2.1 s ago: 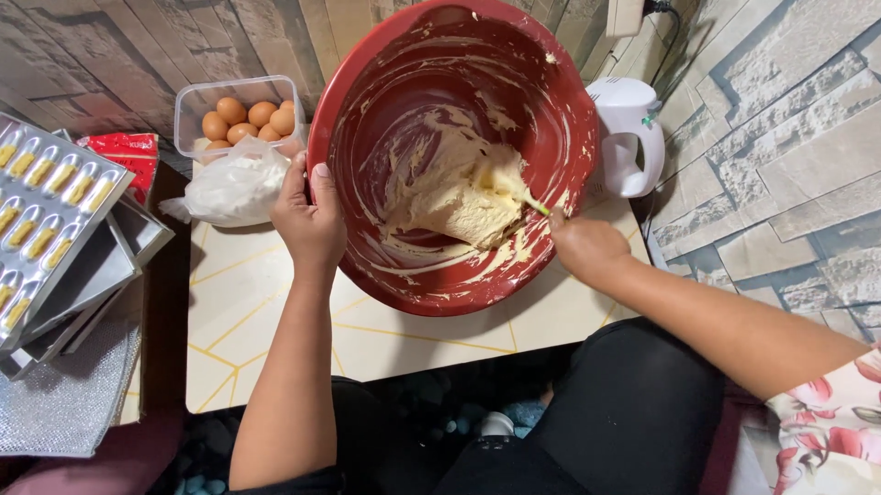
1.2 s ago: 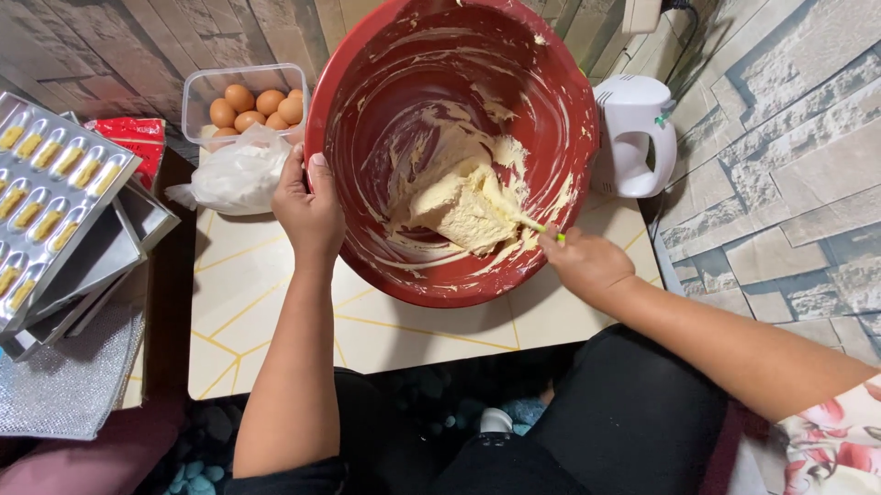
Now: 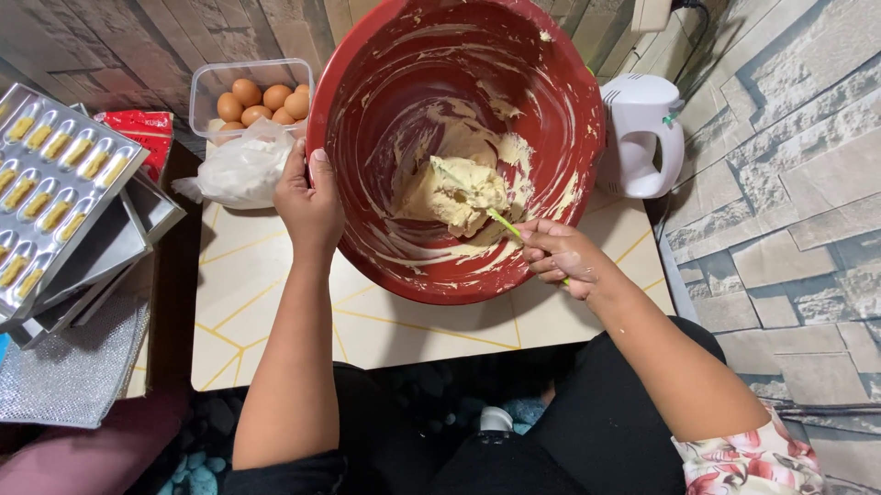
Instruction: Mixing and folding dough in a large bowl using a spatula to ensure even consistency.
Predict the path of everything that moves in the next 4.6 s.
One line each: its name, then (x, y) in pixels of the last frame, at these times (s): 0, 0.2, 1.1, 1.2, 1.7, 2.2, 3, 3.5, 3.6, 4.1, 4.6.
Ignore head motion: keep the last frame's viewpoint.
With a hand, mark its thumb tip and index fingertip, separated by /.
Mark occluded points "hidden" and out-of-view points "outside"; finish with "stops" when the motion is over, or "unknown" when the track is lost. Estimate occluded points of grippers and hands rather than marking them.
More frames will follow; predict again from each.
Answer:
large red mixing bowl: (454, 146) (455, 146) (461, 145) (461, 145) (466, 146) (477, 150) (480, 148) (478, 147) (476, 147) (470, 146) (465, 147)
green spatula: (496, 216) (504, 209) (529, 204) (529, 201) (527, 178) (562, 150) (484, 282) (468, 263) (488, 249) (500, 237) (541, 204)
left hand: (319, 147)/(314, 130) (320, 147)/(313, 130) (326, 152)/(318, 132) (326, 151)/(319, 131) (332, 148)/(323, 128) (344, 152)/(337, 126) (344, 159)/(339, 138) (339, 154)/(331, 133) (337, 152)/(327, 131) (328, 150)/(321, 128) (329, 153)/(319, 132)
right hand: (523, 236)/(517, 232) (533, 232)/(526, 230) (561, 236)/(557, 230) (562, 232)/(556, 226) (578, 210)/(563, 197) (605, 176)/(597, 169) (501, 307)/(491, 291) (479, 270)/(470, 264) (502, 253)/(491, 249) (527, 253)/(519, 252) (579, 224)/(586, 231)

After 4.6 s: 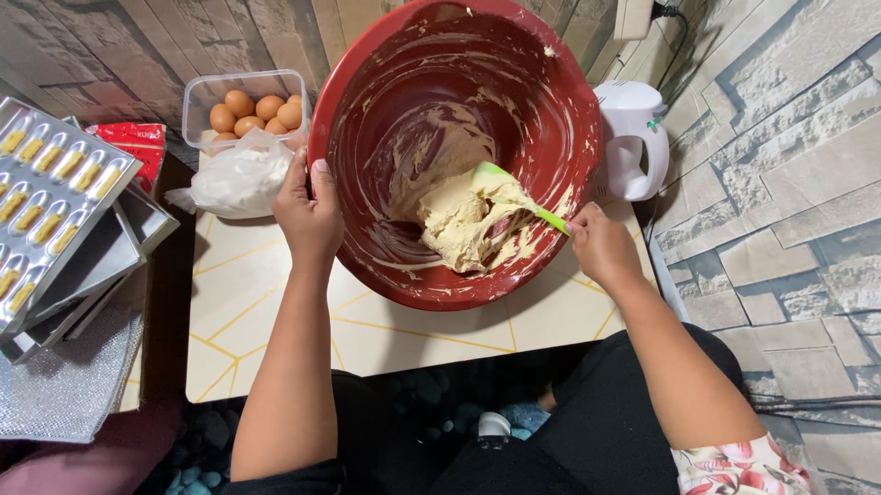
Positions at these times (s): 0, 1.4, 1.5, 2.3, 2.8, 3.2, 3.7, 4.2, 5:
green spatula: (531, 208) (493, 226) (493, 225) (479, 229) (538, 171) (489, 244) (526, 183) (551, 187) (498, 141)
left hand: (322, 161)/(312, 140) (315, 159)/(313, 143) (317, 158)/(313, 142) (320, 156)/(316, 139) (320, 158)/(312, 140) (319, 159)/(313, 141) (319, 159)/(312, 141) (316, 159)/(301, 121) (334, 160)/(320, 120)
right hand: (569, 226)/(576, 234) (536, 252)/(530, 246) (534, 251)/(527, 243) (511, 239)/(506, 234) (576, 200)/(575, 197) (527, 254)/(525, 250) (561, 198)/(561, 193) (583, 207)/(584, 203) (530, 166)/(530, 165)

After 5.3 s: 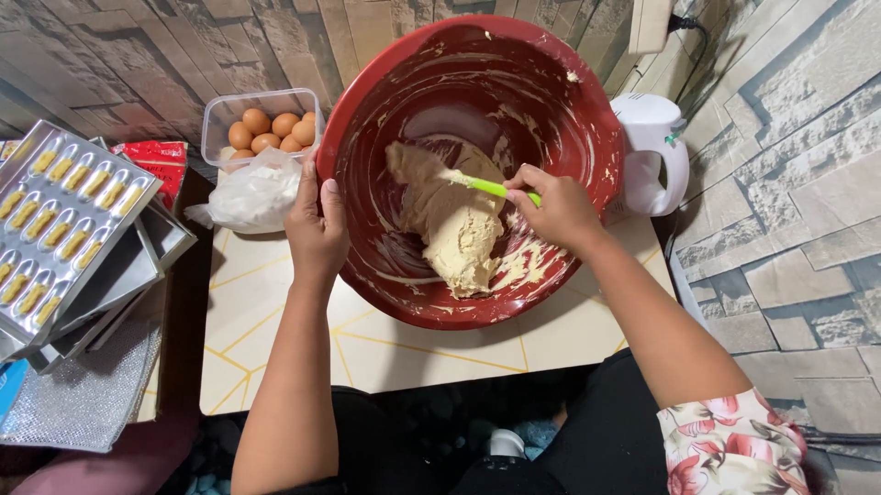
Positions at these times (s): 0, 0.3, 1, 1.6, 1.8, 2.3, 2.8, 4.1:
green spatula: (465, 180) (547, 179) (508, 178) (476, 224) (483, 238) (544, 228) (560, 201) (532, 284)
right hand: (510, 200)/(510, 194) (598, 202)/(595, 191) (548, 200)/(553, 199) (532, 234)/(519, 232) (542, 255)/(530, 253) (622, 240)/(623, 241) (601, 216)/(604, 217) (601, 308)/(595, 307)

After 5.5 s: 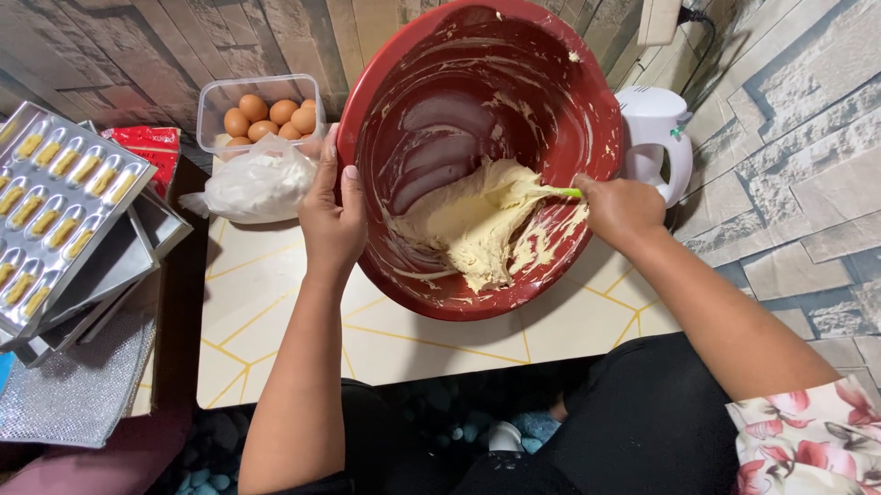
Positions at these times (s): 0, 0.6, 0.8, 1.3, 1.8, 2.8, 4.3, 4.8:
green spatula: (546, 193) (538, 225) (512, 273) (547, 190) (562, 158) (483, 296) (546, 195) (478, 279)
left hand: (345, 167)/(333, 125) (336, 164)/(320, 125) (331, 164)/(313, 126) (333, 162)/(320, 122) (339, 160)/(328, 123) (346, 170)/(345, 178) (332, 162)/(323, 144) (343, 164)/(335, 145)
right hand: (600, 201)/(578, 192) (589, 248)/(587, 243) (576, 294)/(550, 283) (599, 204)/(573, 199) (602, 165)/(595, 163) (514, 332)/(507, 313) (587, 235)/(593, 227) (513, 306)/(507, 293)

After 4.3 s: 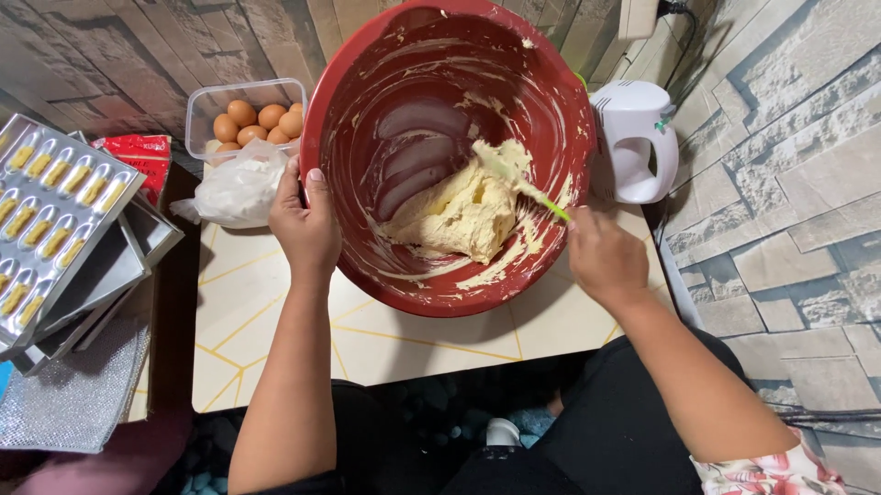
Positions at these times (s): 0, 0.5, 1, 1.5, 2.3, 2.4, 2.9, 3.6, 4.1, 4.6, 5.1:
large red mixing bowl: (447, 157) (457, 159) (461, 162) (464, 165) (463, 165) (464, 167) (467, 162) (470, 162) (458, 159) stops
green spatula: (530, 191) (465, 277) (534, 158) (551, 147) (563, 145) (570, 128) (545, 242) (449, 294) (557, 185) (594, 166) (551, 245)
left hand: (311, 165)/(301, 147) (321, 166)/(313, 148) (323, 165)/(319, 150) (333, 167)/(328, 148) (331, 170)/(324, 150) (332, 171)/(327, 151) (335, 170)/(329, 152) (335, 173)/(326, 153) (326, 169)/(320, 152) stops
right hand: (571, 230)/(577, 222) (499, 303)/(494, 290) (588, 188)/(581, 180) (614, 165)/(614, 160) (615, 161)/(621, 163) (625, 146)/(632, 148) (589, 276)/(603, 285) (480, 323)/(490, 333) (611, 226)/(598, 207) (626, 206)/(623, 190) (572, 268)/(579, 274)

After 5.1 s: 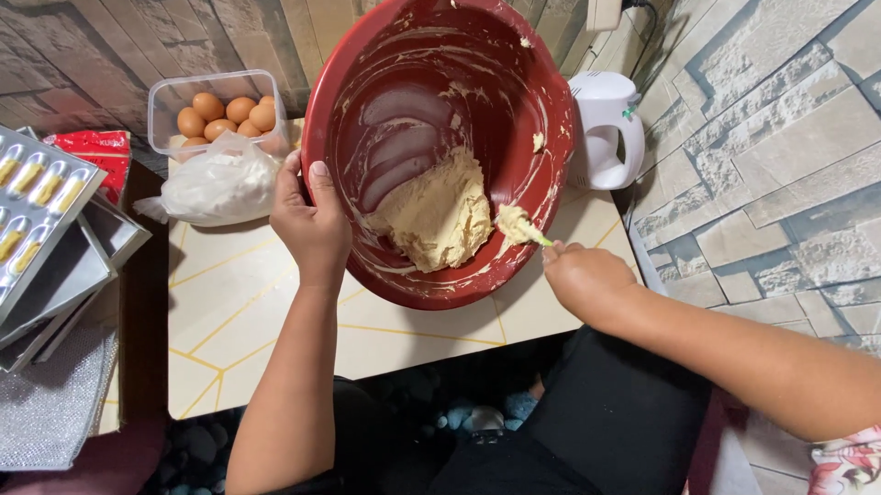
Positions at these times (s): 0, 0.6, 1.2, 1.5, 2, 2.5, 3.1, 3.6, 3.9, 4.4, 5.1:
green spatula: (533, 234) (531, 223) (526, 215) (532, 195) (557, 168) (486, 259) (482, 219) (496, 226) (462, 214) (503, 190) (483, 159)
left hand: (313, 162)/(305, 147) (307, 160)/(302, 144) (310, 158)/(305, 142) (307, 160)/(299, 142) (309, 158)/(304, 141) (313, 161)/(306, 144) (299, 164)/(287, 143) (290, 158)/(289, 141) (294, 155)/(287, 126) (303, 154)/(293, 127) (303, 154)/(296, 127)
right hand: (554, 255)/(560, 261) (581, 239)/(573, 224) (566, 254)/(555, 233) (572, 212)/(580, 211) (598, 205)/(590, 190) (515, 276)/(507, 265) (514, 235)/(505, 231) (535, 240)/(526, 236) (497, 233)/(480, 223) (565, 200)/(543, 195) (528, 160)/(512, 153)

